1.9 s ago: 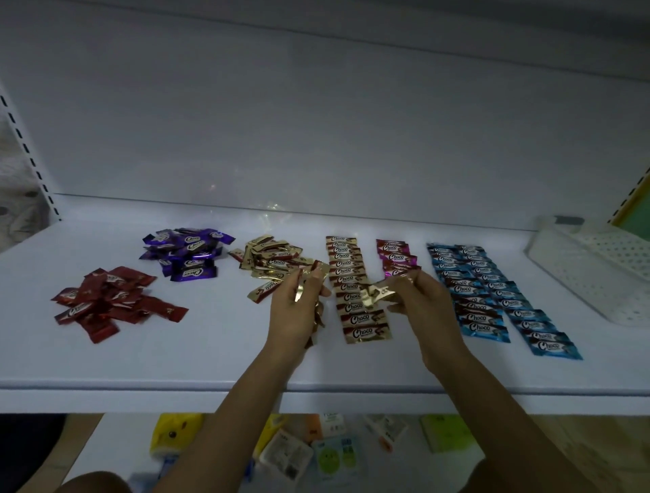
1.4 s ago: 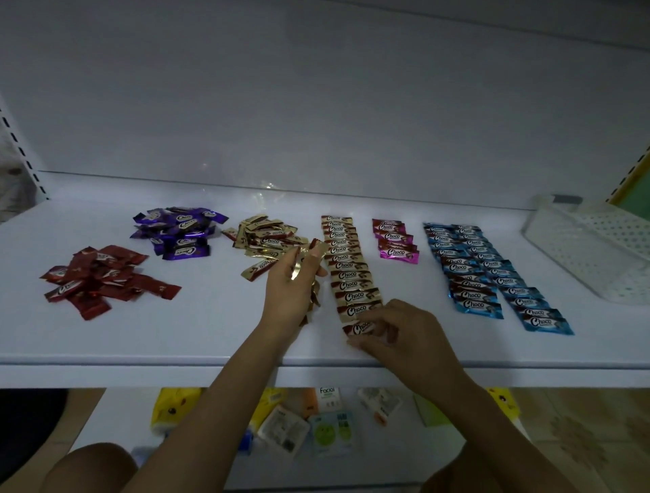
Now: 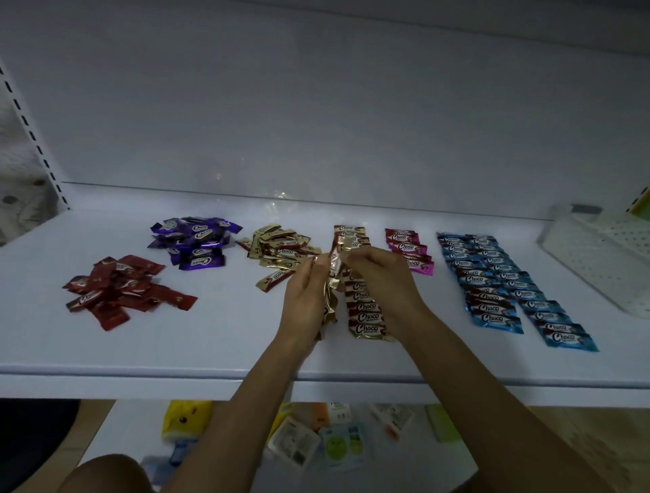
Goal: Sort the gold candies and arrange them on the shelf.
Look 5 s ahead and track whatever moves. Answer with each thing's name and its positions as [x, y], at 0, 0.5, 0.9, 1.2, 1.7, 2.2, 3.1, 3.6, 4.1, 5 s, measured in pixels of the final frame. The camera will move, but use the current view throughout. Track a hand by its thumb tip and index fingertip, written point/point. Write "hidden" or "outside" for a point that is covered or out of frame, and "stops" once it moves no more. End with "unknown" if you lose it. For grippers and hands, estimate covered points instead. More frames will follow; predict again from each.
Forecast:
gold Choco candy: [338, 254] [367, 277] [398, 322] [375, 344] stops
gold Choco candy: hidden hidden hidden hidden hidden [351, 288] [315, 229] [314, 212] [312, 232] hidden
small handful of gold candies: [328, 297] [325, 295] [328, 294] [329, 297] [343, 306] [337, 326] [275, 236] [288, 235] [291, 232] hidden
left hand: [323, 255]/[341, 262] [325, 257]/[338, 273] [326, 258]/[339, 271] [327, 259]/[340, 271] [340, 256]/[361, 270] [342, 274]/[364, 301] [264, 213]/[276, 229] [283, 221]/[291, 234] [283, 222]/[289, 234] [287, 220]/[298, 229]
right hand: [340, 254]/[336, 257] [376, 279]/[364, 270] [408, 318]/[393, 303] [383, 350]/[379, 345] [378, 301]/[370, 300] [362, 285]/[352, 287] [326, 235]/[320, 223] [313, 204]/[312, 209] [321, 233]/[311, 229] [306, 208]/[302, 217]

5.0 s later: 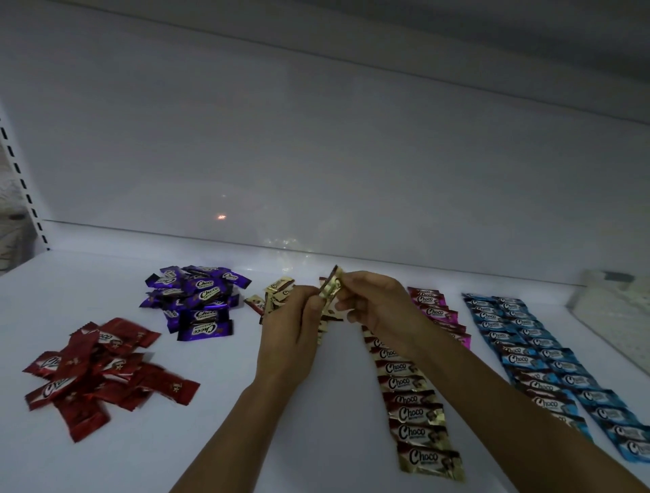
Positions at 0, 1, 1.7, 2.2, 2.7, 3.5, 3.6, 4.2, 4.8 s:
gold Choco candy: [331, 285] [353, 267] [330, 288] stops
gold Choco candy: hidden hidden hidden hidden [296, 316] [347, 274] [340, 285] [335, 300] [334, 290]
small handful of gold candies: hidden hidden hidden [295, 298] [281, 322] [299, 306] [300, 306] [294, 305] [287, 304]
left hand: [319, 294]/[327, 300] [325, 303]/[331, 301] [313, 295]/[318, 293] [289, 289]/[286, 267] [273, 281]/[277, 261] [290, 290]/[302, 284] [316, 294]/[309, 281] [310, 286]/[315, 321] [295, 290]/[305, 284]
right hand: [340, 278]/[332, 287] [360, 267]/[353, 267] [340, 279]/[332, 284] [323, 309]/[307, 301] [291, 299]/[297, 313] [360, 270]/[354, 269] [349, 281]/[345, 279] [323, 315]/[325, 288] [329, 297]/[332, 282]

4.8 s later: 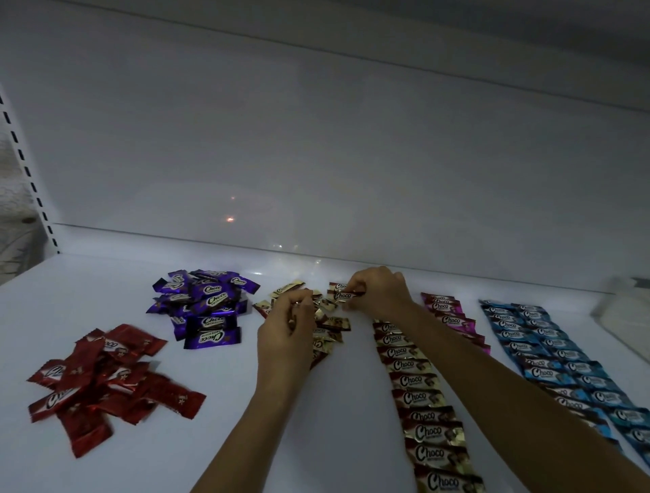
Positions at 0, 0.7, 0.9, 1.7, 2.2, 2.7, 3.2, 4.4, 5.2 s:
gold Choco candy: [345, 296] [347, 295] [348, 297] [347, 309] stops
gold Choco candy: hidden hidden hidden [278, 322] [314, 285] [349, 301] [347, 309] hidden hidden
gold Choco candy: hidden hidden hidden hidden [304, 311] [304, 300] [314, 298] [348, 337] [345, 322]
small handful of gold candies: [297, 312] [296, 313] [296, 313] [281, 344] hidden hidden hidden hidden hidden
left hand: [305, 297]/[315, 291] [304, 294]/[315, 294] [304, 295]/[315, 292] [276, 287]/[284, 262] [307, 283]/[336, 298] [302, 300]/[312, 306] [310, 301]/[319, 302] [325, 348]/[316, 334] [318, 361]/[308, 325]
right hand: [340, 303]/[343, 287] [343, 305]/[345, 291] [339, 309]/[343, 288] [283, 329]/[292, 333] [308, 308]/[309, 302] [364, 290]/[356, 294] [352, 302]/[351, 295] [344, 337]/[340, 329] [349, 320]/[350, 310]

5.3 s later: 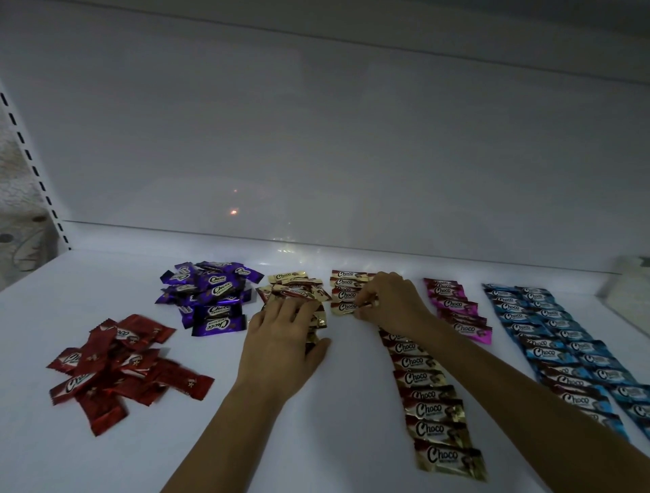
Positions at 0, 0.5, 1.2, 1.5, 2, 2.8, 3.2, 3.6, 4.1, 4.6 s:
bunch of gold candies: [296, 294] [300, 313] [301, 337] [299, 362] [301, 360] [237, 316] [234, 319] [294, 330] [278, 324] [279, 321]
gold Choco candy: hidden hidden hidden hidden hidden hidden [293, 331] [347, 334] [341, 351] [348, 327]
left hand: [323, 346]/[311, 312] [331, 331]/[289, 274] [332, 338]/[285, 280] [328, 373]/[298, 299] [326, 373]/[315, 332] [230, 301]/[232, 297] [234, 297]/[236, 296] [297, 311]/[298, 311] [275, 302]/[276, 305] [276, 304]/[278, 303]
right hand: [351, 310]/[352, 300] [286, 267]/[279, 273] [282, 301]/[278, 314] [295, 342]/[280, 343] [317, 352]/[300, 314] [254, 311]/[250, 305] [290, 317]/[286, 302] [353, 322]/[356, 318] [361, 330]/[360, 318] [353, 348]/[337, 324]

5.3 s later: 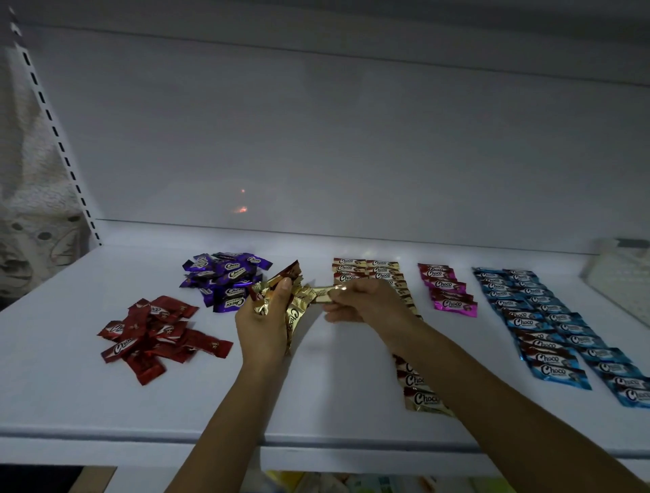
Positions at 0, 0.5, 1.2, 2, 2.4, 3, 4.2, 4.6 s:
bunch of gold candies: [283, 295] [287, 295] [290, 299] [311, 312] [313, 315] [303, 306] stops
gold Choco candy: [325, 294] [340, 335] [349, 307] stops
gold Choco candy: hidden hidden hidden [339, 283] [339, 289] [356, 325] stops
gold Choco candy: hidden hidden hidden hidden hidden hidden [352, 304] [354, 354]
left hand: [284, 279]/[286, 281] [285, 280]/[284, 280] [290, 282]/[289, 283] [316, 292]/[318, 290] [320, 294]/[304, 263] [305, 290]/[305, 289] [305, 289]/[303, 276] [305, 289]/[304, 278]
right hand: [331, 296]/[326, 298] [370, 324]/[350, 325] [347, 321]/[345, 308] [352, 274]/[348, 282] [351, 284]/[346, 282] [365, 314]/[362, 320] [361, 304]/[355, 296] [382, 335]/[370, 323]

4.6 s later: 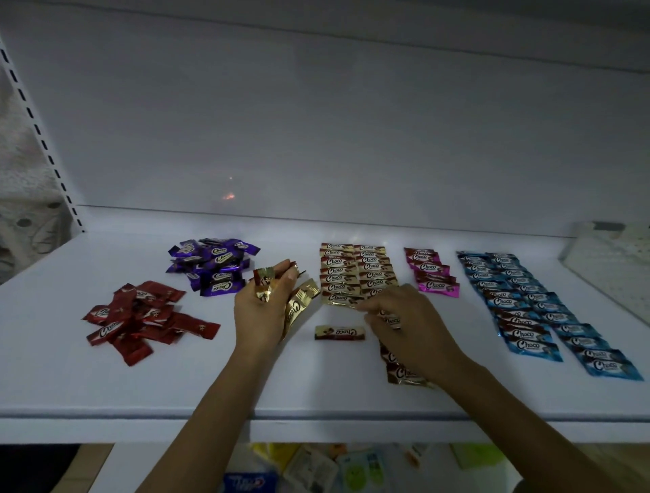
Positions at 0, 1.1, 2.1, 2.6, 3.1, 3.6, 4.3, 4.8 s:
gold Choco candy: [339, 332] [337, 310] stops
gold Choco candy: hidden hidden [340, 292] [341, 322] [332, 334] [335, 321] [340, 321] [343, 321]
gold Choco candy: hidden hidden hidden hidden hidden hidden [341, 320] [336, 357]
left hand: [292, 271]/[291, 260] [291, 271]/[289, 264] [294, 271]/[296, 271] stops
right hand: [366, 314]/[355, 302] [345, 299]/[333, 288] [353, 286]/[350, 284] [352, 324]/[359, 329] [348, 341]/[331, 330] [339, 314]/[329, 305] [357, 316]/[358, 313] [361, 345]/[350, 336]

